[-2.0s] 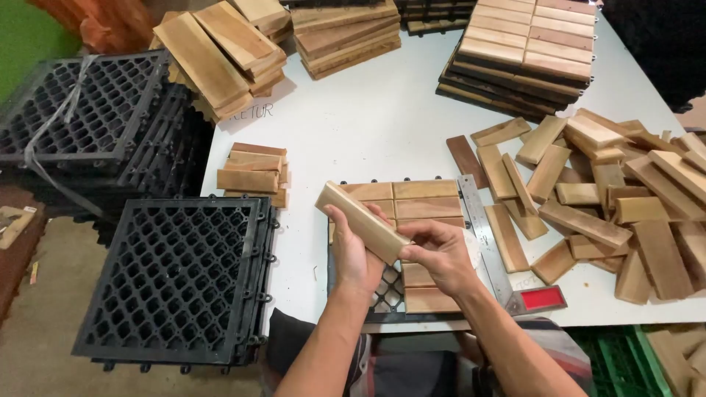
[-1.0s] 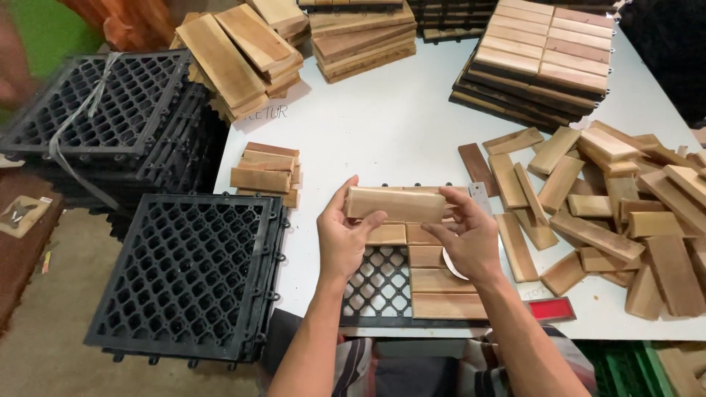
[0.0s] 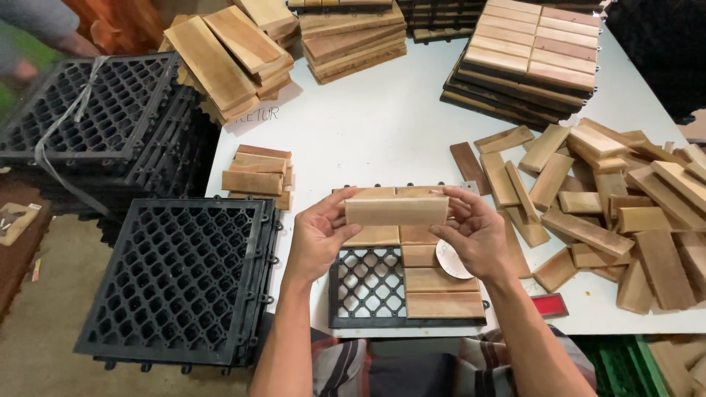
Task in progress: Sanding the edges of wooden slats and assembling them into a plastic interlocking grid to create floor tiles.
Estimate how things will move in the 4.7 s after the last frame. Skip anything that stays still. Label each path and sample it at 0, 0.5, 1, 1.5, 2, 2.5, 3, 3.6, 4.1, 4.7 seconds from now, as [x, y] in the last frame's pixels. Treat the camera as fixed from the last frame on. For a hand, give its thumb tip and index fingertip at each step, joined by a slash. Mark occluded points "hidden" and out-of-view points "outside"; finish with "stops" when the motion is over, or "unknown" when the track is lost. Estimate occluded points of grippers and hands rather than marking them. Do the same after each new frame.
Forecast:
pale wooden slat: [397, 211] [379, 257] [366, 255] [366, 256] [374, 253] stops
metal try square with red handle: [544, 305] [544, 305] [544, 305] [544, 305] [544, 305] [544, 305] [544, 305] [483, 251] [495, 248] [507, 251]
left hand: [362, 230]/[355, 185] [343, 277]/[347, 256] [332, 271]/[326, 248] [370, 268]/[347, 228] [375, 275]/[366, 219] [377, 268]/[364, 219] [373, 269]/[366, 219] [389, 253]/[368, 212] [477, 217]/[472, 199] [492, 190]/[493, 164]
right hand: [432, 230]/[447, 186] [418, 275]/[420, 248] [395, 271]/[401, 251] [366, 277]/[384, 235] [374, 276]/[386, 237] [350, 202]/[375, 184] [388, 244]/[392, 221] [497, 262]/[502, 260] [486, 265]/[507, 257] [502, 282]/[518, 284]

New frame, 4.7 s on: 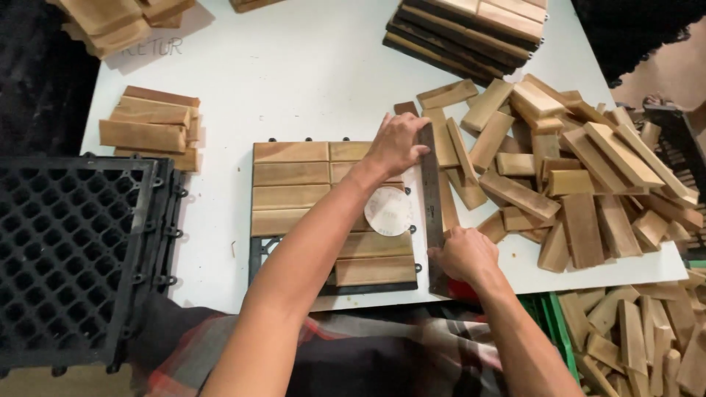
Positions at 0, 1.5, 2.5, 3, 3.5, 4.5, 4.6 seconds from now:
metal try square with red handle: [435, 221] [317, 214] [423, 218] stops
round sandpaper disc: [388, 211] [388, 211] [388, 211] [388, 211] [388, 211] [367, 170] [367, 171]
tan wooden slat with pinkish grain: [375, 271] [375, 271] [375, 271] [344, 275] [369, 271] [381, 270] [381, 270]
left hand: [429, 152]/[431, 123] [311, 132]/[314, 131] [327, 228]/[325, 185] [304, 244]/[313, 195] [303, 245]/[310, 197] [368, 269]/[337, 181] [363, 272]/[335, 182]
right hand: [432, 250]/[448, 251] [317, 235]/[327, 248] [428, 231]/[441, 248] [362, 271]/[371, 255] [388, 282]/[388, 272] [383, 176]/[387, 175] [382, 170]/[387, 172]

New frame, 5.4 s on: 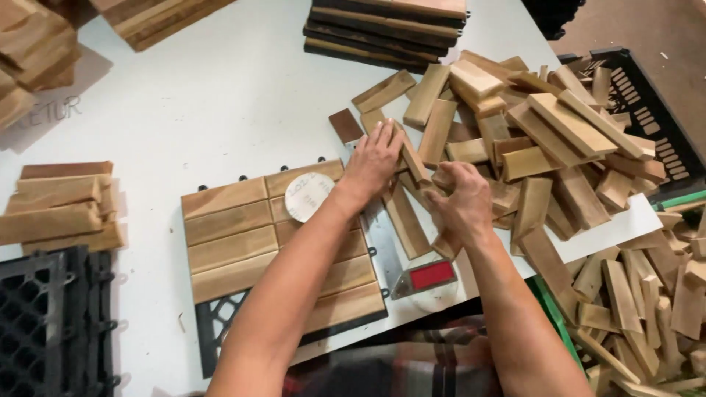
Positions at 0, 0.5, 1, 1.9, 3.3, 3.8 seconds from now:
pale wooden slat: [411, 157] [424, 146] [290, 288] [238, 319] [245, 312] [245, 312]
left hand: [394, 167]/[401, 134] [398, 142]/[389, 121] [247, 294]/[245, 276] [198, 333]/[194, 320] [275, 261]/[240, 227] [269, 232]/[241, 196]
right hand: [430, 195]/[442, 165] [449, 160]/[452, 139] [352, 254]/[346, 236] [288, 313]/[293, 280] stops

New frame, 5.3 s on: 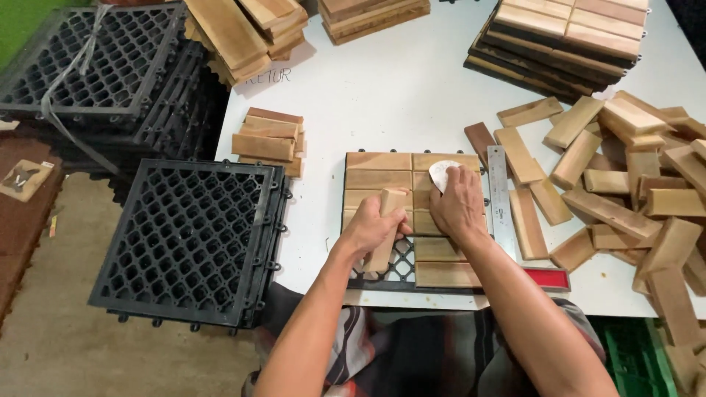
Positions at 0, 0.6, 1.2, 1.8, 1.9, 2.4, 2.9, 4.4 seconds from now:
pale wooden slat: [384, 232] [383, 229] [384, 246] [406, 228] [403, 224] [409, 232] [409, 227] [380, 237]
round sandpaper disc: [446, 176] [387, 185] [403, 202] [465, 200] [456, 208] [469, 205] [448, 208] [410, 191]
left hand: [405, 212]/[409, 215] [391, 207]/[394, 208] [398, 238]/[409, 235] [416, 237]/[421, 232] [417, 235]/[415, 229] [420, 240]/[417, 244] [435, 237]/[432, 244] [383, 173]/[385, 186]
right hand: [436, 189]/[448, 176] [392, 207]/[381, 182] [390, 223]/[381, 192] [468, 171]/[451, 155] [452, 187]/[438, 156] [468, 175]/[444, 162] [459, 179]/[433, 171] [417, 187]/[396, 179]

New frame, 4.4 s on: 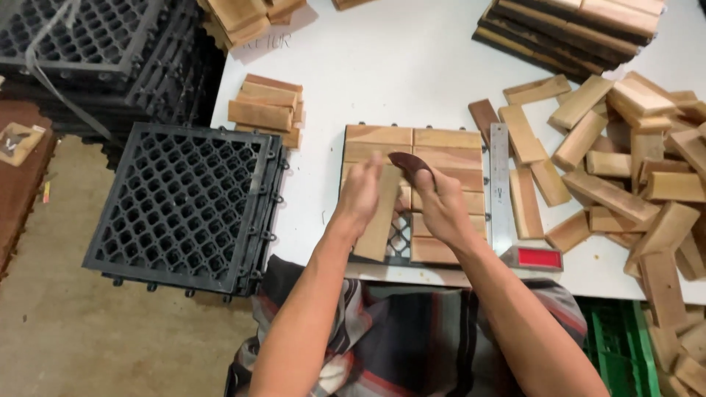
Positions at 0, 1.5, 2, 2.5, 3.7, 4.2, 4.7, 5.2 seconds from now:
pale wooden slat: [378, 213] [313, 162] [342, 169] [349, 175] [343, 164] [338, 160] [372, 229] [375, 215]
round sandpaper disc: [411, 168] [386, 189] [408, 180] [400, 197] [433, 186] [374, 231] [457, 199] [470, 204]
left hand: [384, 146]/[386, 162] [322, 153]/[344, 158] [318, 159]/[345, 167] [324, 163]/[355, 166] [314, 161]/[346, 147] [317, 144]/[348, 138] [385, 238]/[389, 232] [344, 219]/[338, 209]
right hand: [418, 163]/[398, 155] [399, 205]/[381, 179] [414, 194]/[405, 166] [401, 194]/[392, 196] [445, 182]/[427, 168] [376, 238]/[362, 219] [446, 201]/[445, 167] [397, 240]/[401, 218]

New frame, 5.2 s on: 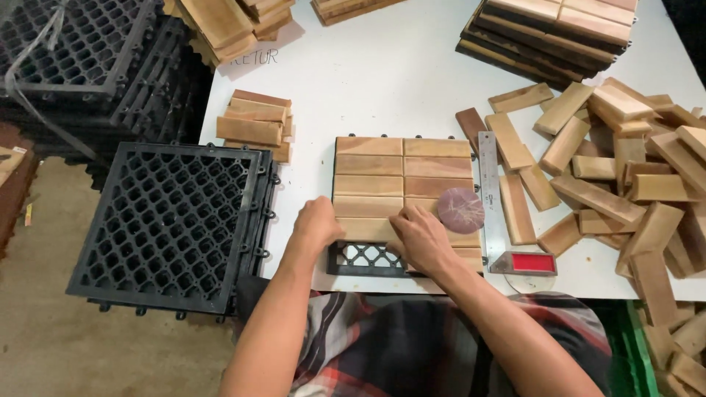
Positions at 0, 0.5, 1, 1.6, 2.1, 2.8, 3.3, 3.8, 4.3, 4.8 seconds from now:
pale wooden slat: [366, 229] [388, 228] [385, 223] stops
round sandpaper disc: [460, 210] [460, 210] [457, 214] [486, 209] [507, 220] stops
yellowish wooden slat: [438, 147] [438, 147] [438, 147] [438, 147] [438, 147] [438, 147] [438, 147] [438, 147] [428, 158] [426, 158]
left hand: [335, 230]/[330, 221] [373, 223]/[341, 188] [424, 246]/[400, 192] [439, 286]/[423, 205] [430, 271]/[416, 192] [409, 223]/[378, 177] [392, 169]/[372, 134] [390, 177]/[383, 149] [411, 197]/[399, 164] [412, 197]/[392, 162]
right hand: [390, 250]/[393, 227] [384, 252]/[392, 223] [458, 239]/[475, 189] [503, 208]/[506, 206] [507, 221]/[533, 186] [408, 232]/[429, 200] [410, 161]/[430, 139] [404, 177]/[425, 153] [432, 165]/[445, 144] [435, 167]/[439, 145]

